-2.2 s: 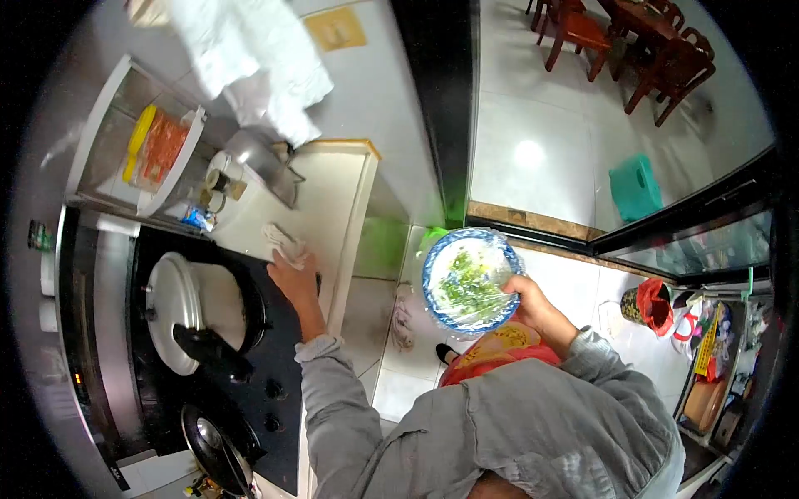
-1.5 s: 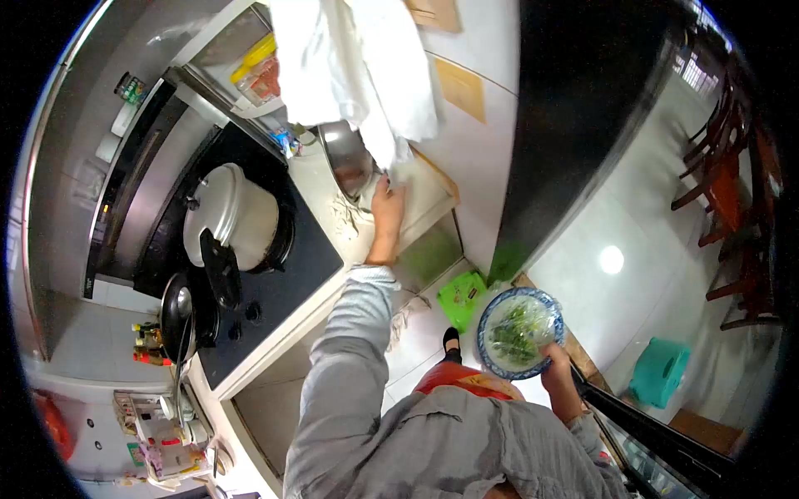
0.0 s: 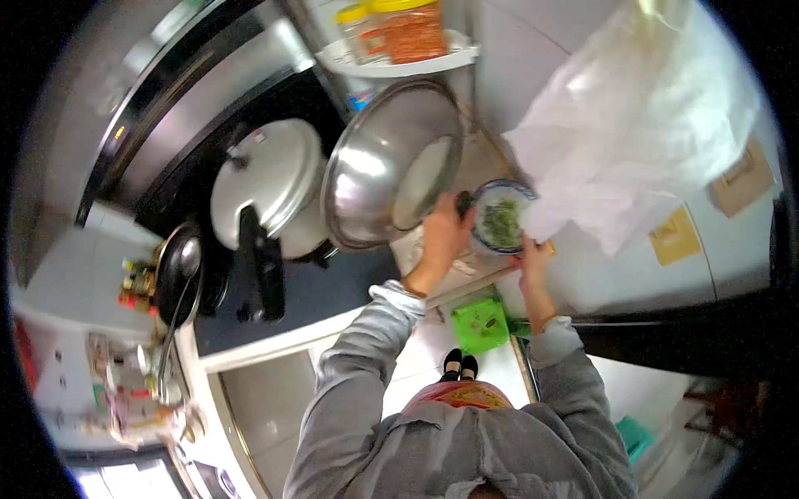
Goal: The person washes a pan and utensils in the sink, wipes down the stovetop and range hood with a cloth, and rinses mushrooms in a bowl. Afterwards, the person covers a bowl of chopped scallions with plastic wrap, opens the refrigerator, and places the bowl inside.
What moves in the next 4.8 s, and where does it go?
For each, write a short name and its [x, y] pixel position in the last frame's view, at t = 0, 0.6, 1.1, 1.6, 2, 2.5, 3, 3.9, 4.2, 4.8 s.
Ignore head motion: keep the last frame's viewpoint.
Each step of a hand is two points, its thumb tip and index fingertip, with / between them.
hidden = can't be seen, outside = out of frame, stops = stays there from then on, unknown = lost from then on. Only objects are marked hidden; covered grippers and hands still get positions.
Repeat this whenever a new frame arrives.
blue-rimmed bowl of chopped scallions with plastic wrap: [502, 217] [512, 209] [512, 209] [512, 209] [512, 209] [512, 209] [493, 219] [568, 405] [629, 392] [707, 250]
steel wok lid with black knob: [393, 165] [175, 326] [113, 339] [154, 291] [160, 295] [148, 322] hidden hidden hidden hidden
left hand: [471, 211]/[460, 200] [402, 323]/[372, 301] [97, 293]/[113, 299] [134, 260]/[140, 264] [141, 266]/[152, 268] [173, 370]/[168, 359] [477, 225]/[467, 217] [549, 404]/[557, 382] [615, 382]/[624, 358] [698, 239]/[694, 228]
right hand: [526, 236]/[533, 231] [401, 314]/[419, 264] [128, 314]/[102, 292] [136, 289]/[132, 274] [143, 300]/[141, 293] [495, 254]/[515, 252] [518, 226]/[528, 212] [571, 426]/[580, 406] [626, 418]/[632, 402] [711, 267]/[710, 264]

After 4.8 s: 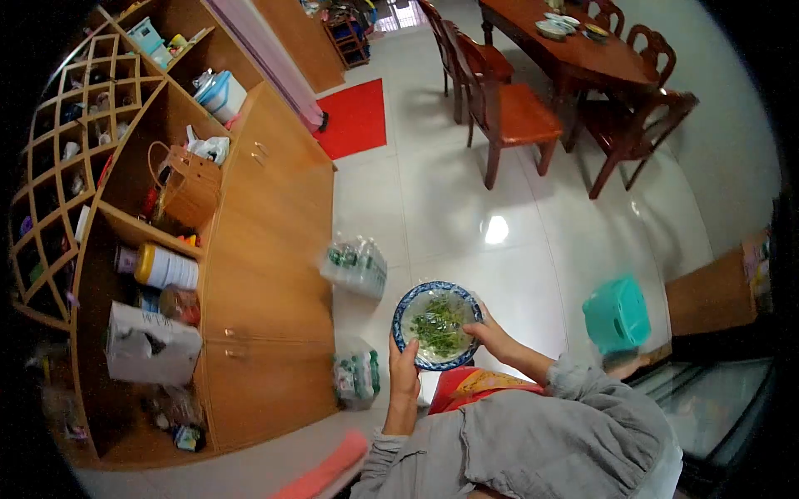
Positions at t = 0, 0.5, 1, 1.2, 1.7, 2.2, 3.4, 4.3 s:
blue-rimmed bowl of chopped scallions with plastic wrap: [437, 324] [413, 136] [351, 59] [349, 42] [378, 7] outside outside outside
left hand: [415, 339]/[402, 321] [394, 146]/[387, 142] [342, 67]/[339, 69] [343, 49]/[341, 50] [371, 11]/[371, 10] outside outside outside
right hand: [464, 326]/[462, 300] [432, 138]/[434, 137] [364, 58]/[366, 61] [359, 40]/[362, 44] [386, 8]/[391, 12] outside outside outside

